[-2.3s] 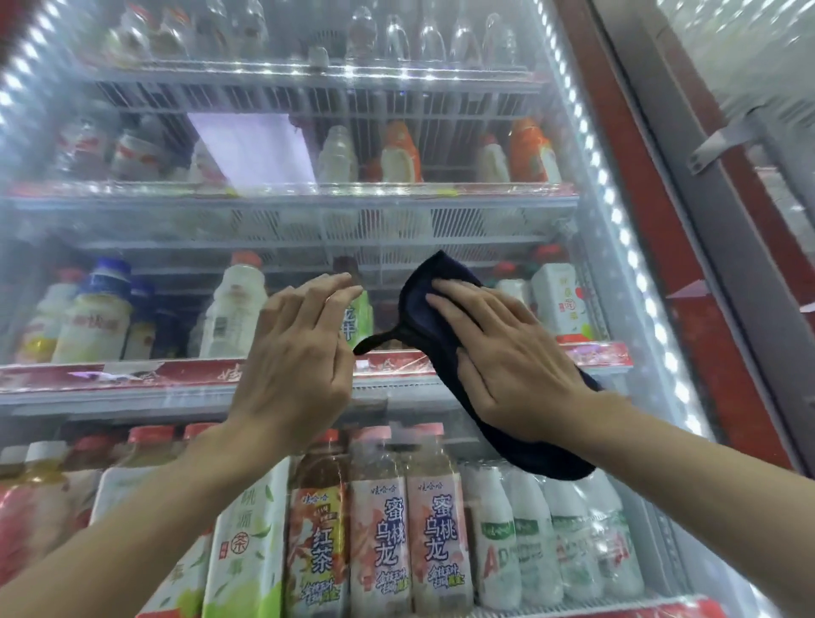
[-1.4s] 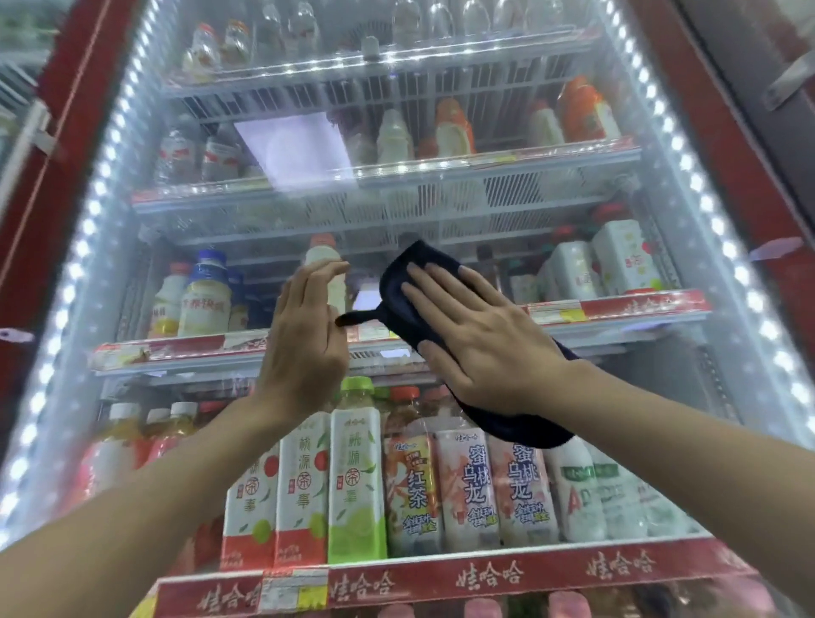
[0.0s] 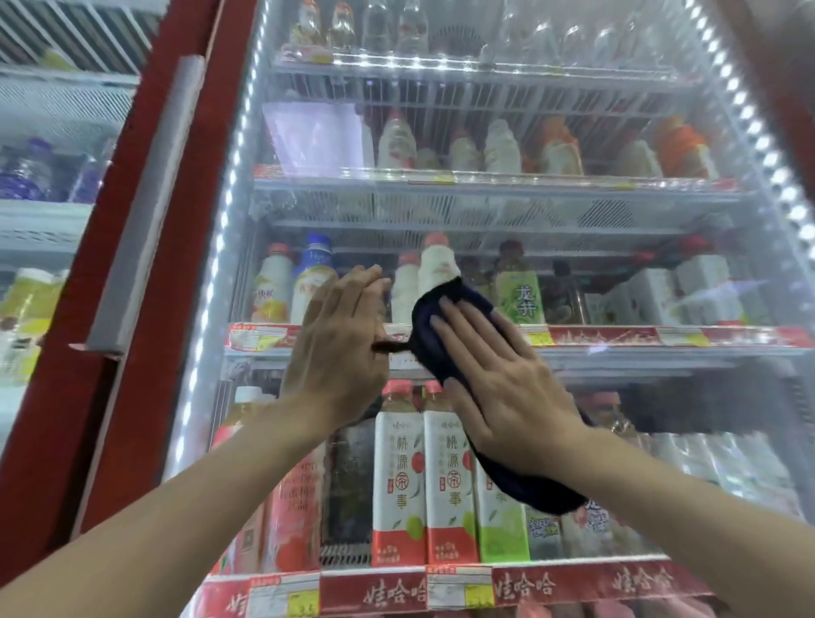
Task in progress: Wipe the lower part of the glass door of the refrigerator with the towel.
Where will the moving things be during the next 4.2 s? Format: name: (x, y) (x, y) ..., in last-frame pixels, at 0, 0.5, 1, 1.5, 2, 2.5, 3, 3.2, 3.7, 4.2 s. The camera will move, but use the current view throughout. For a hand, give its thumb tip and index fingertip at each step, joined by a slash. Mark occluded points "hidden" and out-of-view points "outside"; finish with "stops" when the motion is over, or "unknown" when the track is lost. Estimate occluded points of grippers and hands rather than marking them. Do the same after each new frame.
dark navy towel: (499, 395) (495, 331) (455, 339) (395, 404) (349, 372) (298, 334) (261, 349) (227, 362) (173, 462) (189, 451)
left hand: (376, 319)/(381, 285) (373, 318)/(382, 286) (299, 341)/(316, 302) (232, 355)/(261, 315) (229, 358)/(252, 323) (141, 304)/(114, 249) (148, 334)/(120, 254) (143, 343)/(123, 256) (71, 333)/(75, 287) (200, 415)/(210, 372)
right hand: (448, 379)/(442, 320) (452, 314)/(448, 259) (409, 329)/(395, 274) (345, 400)/(335, 339) (298, 357)/(311, 295) (246, 309)/(265, 255) (208, 337)/(208, 282) (166, 338)/(199, 274) (133, 420)/(162, 342) (372, 399)/(356, 370)

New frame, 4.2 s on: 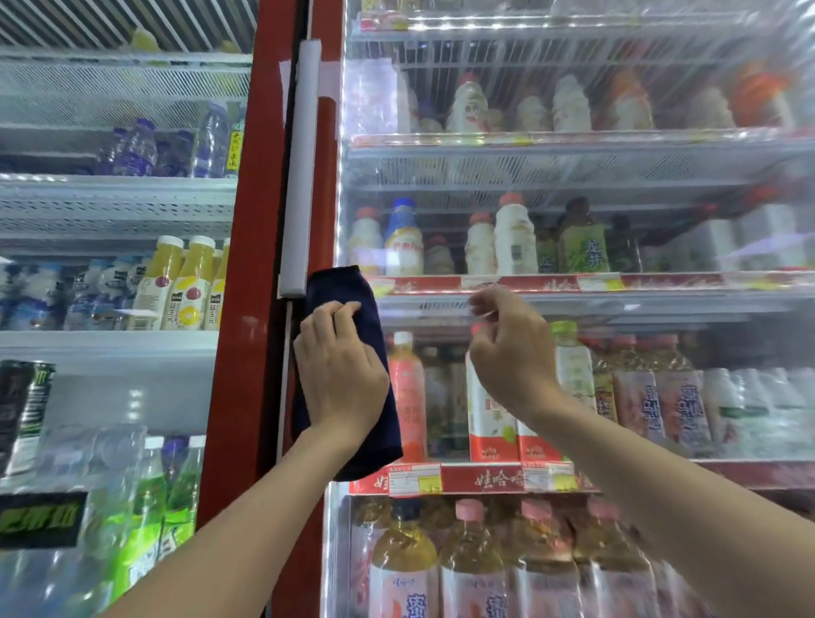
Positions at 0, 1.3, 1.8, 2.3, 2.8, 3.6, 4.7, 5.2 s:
dark navy towel: (346, 370) (470, 435) (504, 388) (520, 348) (586, 348) (657, 370) (754, 370) outside
left hand: (353, 342)/(352, 312) (516, 430)/(525, 376) (546, 374)/(544, 322) (566, 329)/(557, 282) (632, 335)/(629, 287) (695, 353)/(684, 304) (792, 354)/(784, 304) outside
right hand: (488, 329)/(470, 308) (587, 358)/(585, 314) (620, 375)/(614, 332) (664, 376)/(662, 330) (764, 384)/(755, 337) (804, 396)/(798, 346) outside outside

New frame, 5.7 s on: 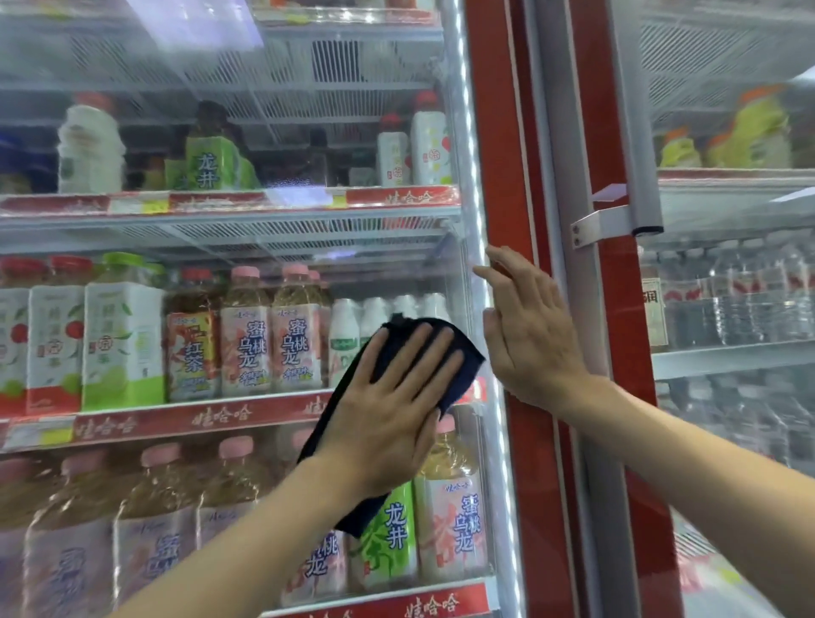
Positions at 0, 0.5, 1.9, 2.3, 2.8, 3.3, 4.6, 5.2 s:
dark navy towel: (386, 414) (411, 320) (491, 376) (480, 393) (413, 377) (365, 424) (223, 429) (165, 515)
left hand: (435, 406)/(451, 346) (454, 294)/(440, 236) (406, 341)/(441, 292) (302, 399)/(309, 356) (227, 419)/(237, 377) (171, 432)/(189, 390) (41, 468)/(63, 417) outside/(15, 411)
right hand: (495, 311)/(483, 266) (527, 325)/(519, 284) (475, 344)/(477, 304) (436, 366)/(455, 308) (367, 367)/(357, 308) (317, 428)/(290, 372) (185, 430)/(159, 375) (119, 522)/(85, 466)

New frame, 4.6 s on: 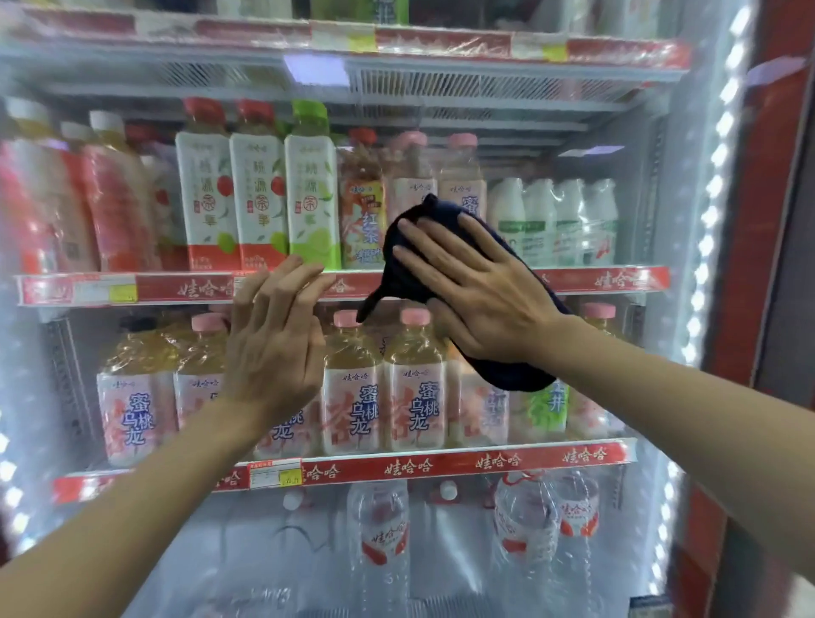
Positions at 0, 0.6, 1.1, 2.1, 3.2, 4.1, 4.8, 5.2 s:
dark navy towel: (475, 293) (424, 364) (386, 389) (279, 312) (95, 306) (26, 430) outside outside
left hand: (309, 316)/(319, 271) (277, 296)/(292, 260) (220, 311)/(223, 265) (96, 345)/(105, 299) outside outside outside outside
right hand: (432, 292)/(408, 237) (377, 367)/(346, 317) (339, 387)/(322, 328) (233, 308)/(208, 242) (45, 296)/(25, 225) outside outside outside

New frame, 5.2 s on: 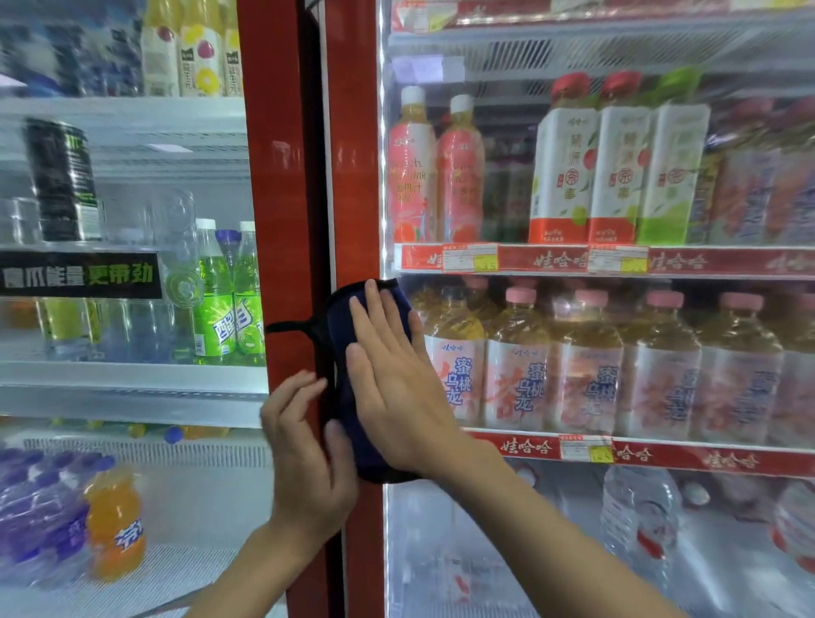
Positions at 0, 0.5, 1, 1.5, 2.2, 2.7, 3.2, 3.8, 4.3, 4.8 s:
dark navy towel: (378, 380) (377, 377) (418, 394) (454, 355) (538, 422) (588, 372) (630, 362) (647, 456) (700, 478) (742, 468)
left hand: (330, 412)/(315, 372) (398, 346)/(361, 302) (461, 377)/(461, 322) (492, 331)/(490, 274) (576, 406)/(581, 352) (628, 353)/(633, 294) (682, 359)/(707, 302) (684, 451)/(720, 404) (745, 470)/(771, 417) (786, 451)/(809, 395)
right hand: (358, 342)/(357, 292) (506, 389)/(550, 352) (508, 405)/(573, 351) (559, 442)/(614, 382) (627, 437)/(676, 380) (716, 451)/(763, 383) (724, 447)/(774, 377) (746, 451)/(796, 388) (789, 463)/outside outside

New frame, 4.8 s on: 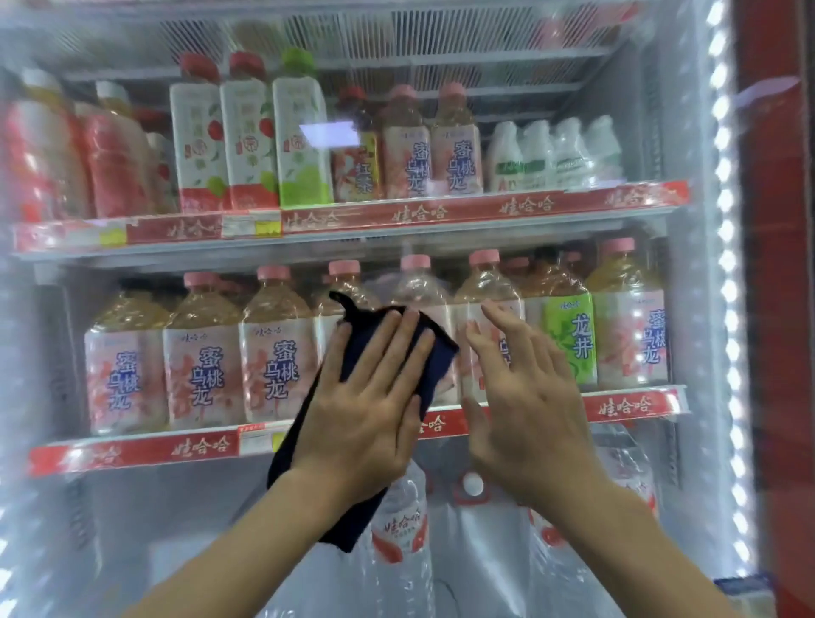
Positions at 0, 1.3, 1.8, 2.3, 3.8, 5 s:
dark navy towel: (360, 418) (502, 419) (531, 338) (580, 315) (695, 399) (754, 418)
left hand: (412, 394)/(416, 329) (555, 401)/(569, 338) (583, 318)/(594, 254) (634, 295)/(648, 232) (753, 387)/(771, 324) (749, 395)/(727, 327)
right hand: (474, 393)/(475, 328) (599, 406)/(617, 329) (641, 415)/(676, 339) (724, 398)/(737, 350) (764, 444)/(803, 398) (751, 405)/(756, 365)

